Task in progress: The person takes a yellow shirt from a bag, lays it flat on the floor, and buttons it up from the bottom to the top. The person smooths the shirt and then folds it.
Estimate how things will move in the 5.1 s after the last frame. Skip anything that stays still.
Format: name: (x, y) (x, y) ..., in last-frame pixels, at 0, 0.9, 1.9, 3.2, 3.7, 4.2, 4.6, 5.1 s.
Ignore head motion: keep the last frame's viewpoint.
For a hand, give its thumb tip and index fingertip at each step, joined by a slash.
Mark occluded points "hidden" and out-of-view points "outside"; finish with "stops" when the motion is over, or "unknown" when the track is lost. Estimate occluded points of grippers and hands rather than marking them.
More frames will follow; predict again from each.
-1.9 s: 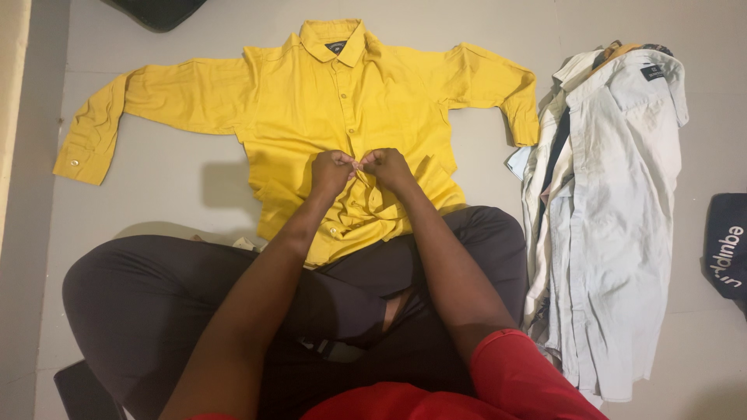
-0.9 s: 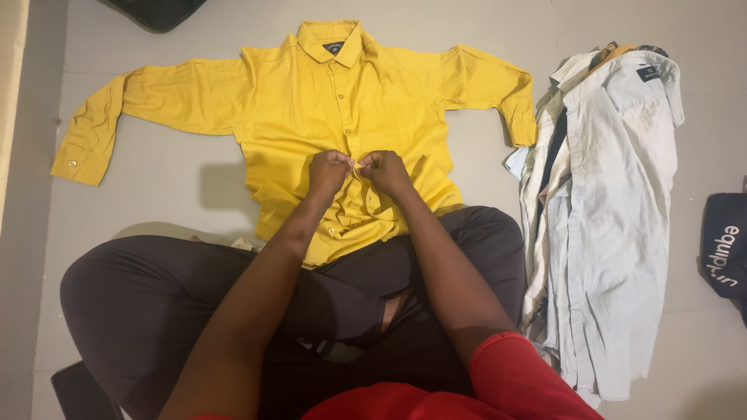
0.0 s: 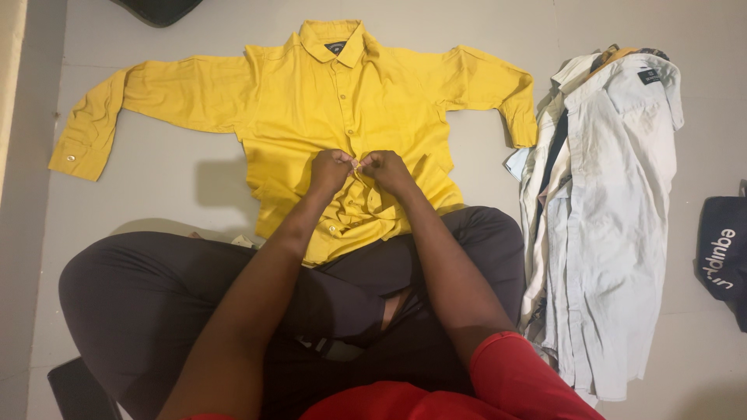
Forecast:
yellow long-sleeved shirt: (348, 136) (350, 131) (348, 138) (350, 147) (343, 152) (345, 145) (348, 145) (350, 150)
left hand: (355, 161)/(351, 162) (335, 148)/(332, 130) (353, 178)/(319, 131) (354, 188)/(320, 145) (342, 137)/(333, 130) (343, 146)/(332, 140) (343, 144)/(342, 147) (346, 153)/(347, 142)
right hand: (360, 169)/(363, 168) (388, 137)/(393, 138) (377, 175)/(408, 136) (382, 177)/(411, 141) (366, 161)/(378, 149) (343, 174)/(365, 163) (360, 173)/(368, 162) (360, 154)/(361, 150)

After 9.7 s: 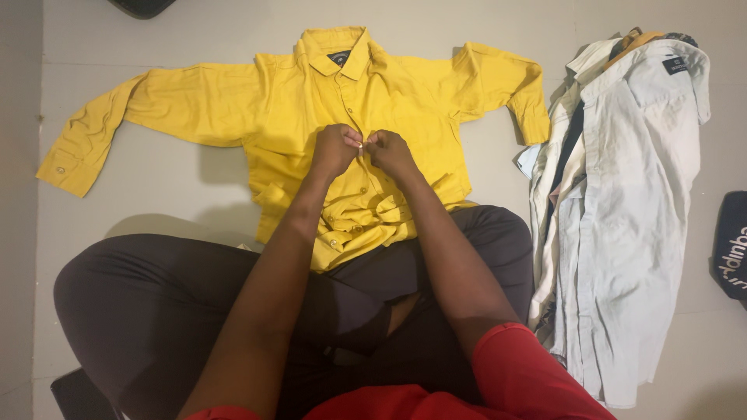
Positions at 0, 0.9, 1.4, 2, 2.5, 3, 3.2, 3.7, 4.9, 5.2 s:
left hand: (359, 148)/(359, 142) (343, 146)/(328, 120) (348, 169)/(316, 131) (356, 166)/(335, 120) (356, 140)/(347, 134) (359, 147)/(353, 134) (350, 141)/(357, 130) (360, 140)/(355, 142) (360, 143)/(359, 145) (360, 141)/(362, 143)
right hand: (366, 144)/(368, 149) (381, 133)/(392, 117) (397, 159)/(416, 143) (367, 167)/(387, 117) (373, 155)/(377, 159) (357, 159)/(369, 143) (373, 150)/(368, 143) (368, 145)/(369, 140) (372, 145)/(372, 147) (373, 145)/(371, 149)

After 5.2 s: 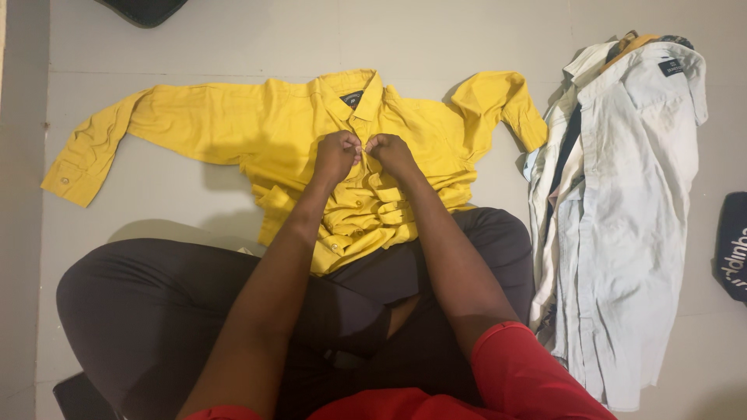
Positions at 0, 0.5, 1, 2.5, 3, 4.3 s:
yellow long-sleeved shirt: (360, 167) (358, 166) (357, 166) (359, 162) (356, 156) (351, 136)
left hand: (357, 145)/(359, 147) (357, 145)/(357, 143) (354, 143)/(352, 143) (352, 150)/(345, 135) (327, 138)/(322, 117) (339, 136)/(321, 107)
right hand: (370, 149)/(369, 153) (365, 147)/(368, 150) (362, 153)/(368, 150) (376, 142)/(389, 135) (397, 135)/(395, 119) (386, 138)/(398, 115)

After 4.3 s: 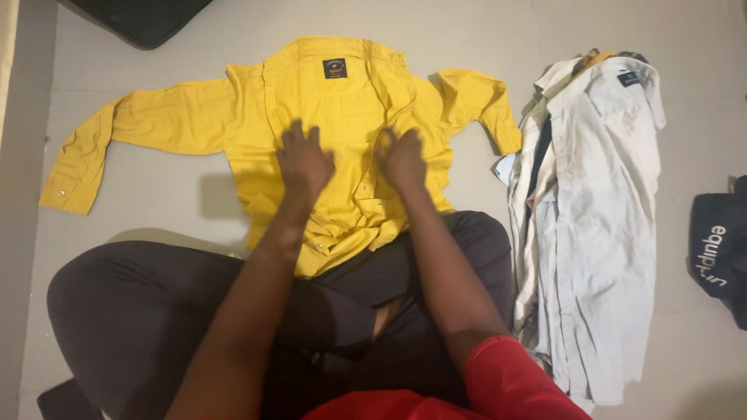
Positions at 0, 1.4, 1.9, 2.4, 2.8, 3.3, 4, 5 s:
yellow long-sleeved shirt: (343, 152) (341, 110) (333, 142) (334, 146) (333, 152) (339, 159) (342, 152) (351, 150)
left hand: (332, 152)/(314, 124) (325, 159)/(322, 127) (301, 232)/(307, 204) (331, 248)/(335, 224) (325, 248)/(329, 208) (312, 211)/(309, 180) (313, 229)/(310, 186) (327, 71)/(318, 54)
right hand: (376, 153)/(388, 132) (391, 157)/(376, 132) (455, 171)/(455, 160) (419, 166)/(433, 164) (394, 194)/(406, 181) (391, 181)/(385, 165) (393, 186)/(403, 176) (367, 137)/(366, 132)

